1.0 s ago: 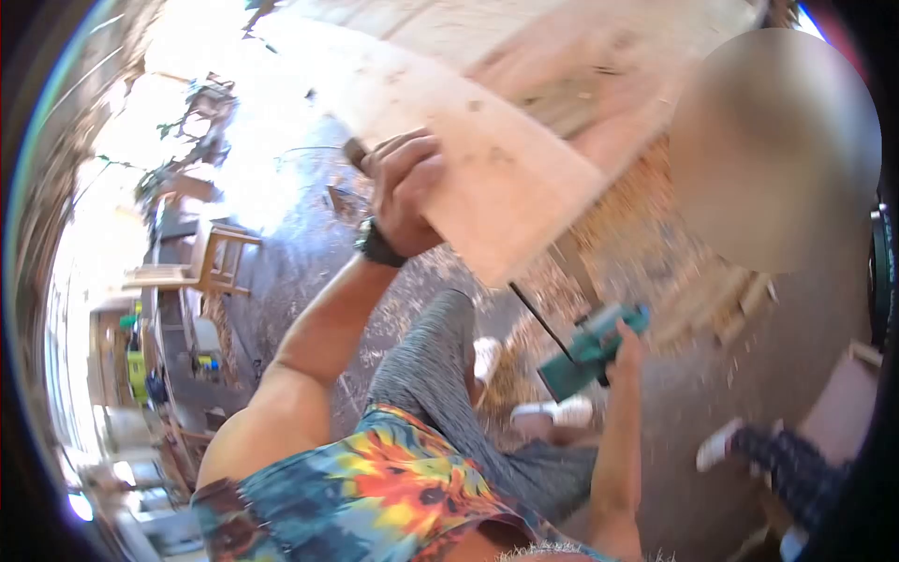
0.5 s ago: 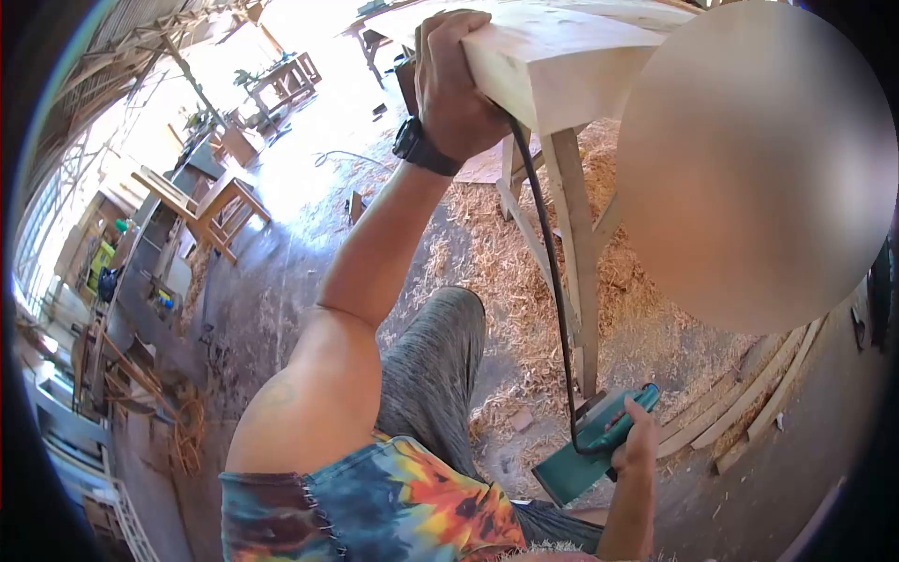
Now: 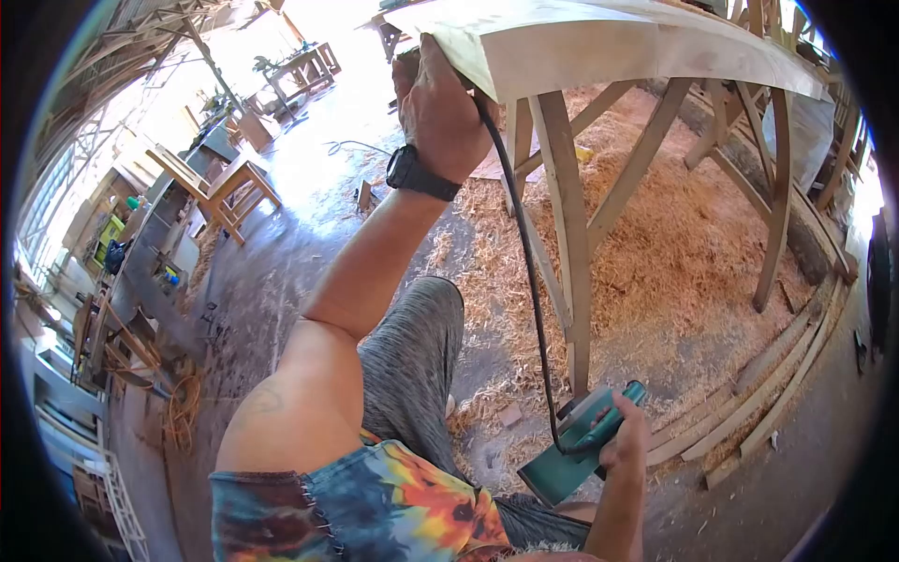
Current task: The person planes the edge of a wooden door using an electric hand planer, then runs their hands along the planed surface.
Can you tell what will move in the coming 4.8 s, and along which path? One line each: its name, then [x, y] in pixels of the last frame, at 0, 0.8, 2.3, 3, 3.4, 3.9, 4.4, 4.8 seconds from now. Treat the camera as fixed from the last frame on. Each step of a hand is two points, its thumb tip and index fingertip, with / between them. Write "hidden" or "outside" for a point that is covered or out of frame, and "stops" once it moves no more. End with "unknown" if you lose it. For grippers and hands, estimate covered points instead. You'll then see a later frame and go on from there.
teal electric hand planer with black cord: [580, 444] [596, 497] [723, 364] [727, 364] [702, 387] [703, 377] [702, 403] [711, 397]
left hand: [483, 95]/[428, 36] [478, 87]/[424, 32] [596, 56]/outside [594, 57]/outside [592, 62]/outside [563, 55]/[555, 25] [595, 131]/[594, 104] [583, 138]/[530, 117]
right hand: [618, 393]/[617, 401] [635, 398]/[630, 403] [658, 366]/[650, 373] [662, 365]/[652, 373] [652, 373]/[641, 381] [648, 364]/[642, 370] [666, 366]/[658, 375] [690, 376]/[685, 384]

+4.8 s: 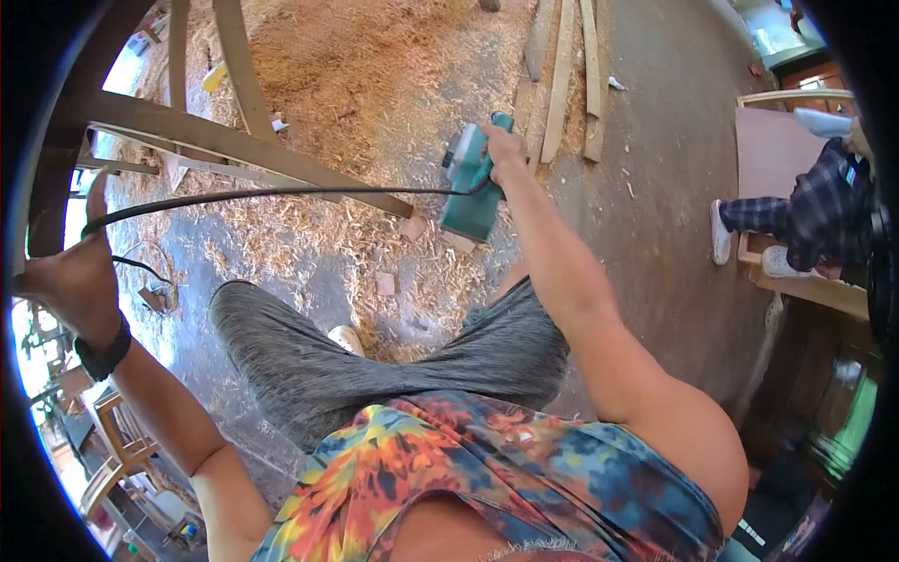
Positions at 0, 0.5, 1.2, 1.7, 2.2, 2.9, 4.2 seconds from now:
teal electric hand planer with black cord: [473, 180] [454, 201] hidden hidden hidden hidden hidden
right hand: [480, 126]/[484, 135] [500, 145]/[524, 150] [320, 133]/[337, 107] unknown

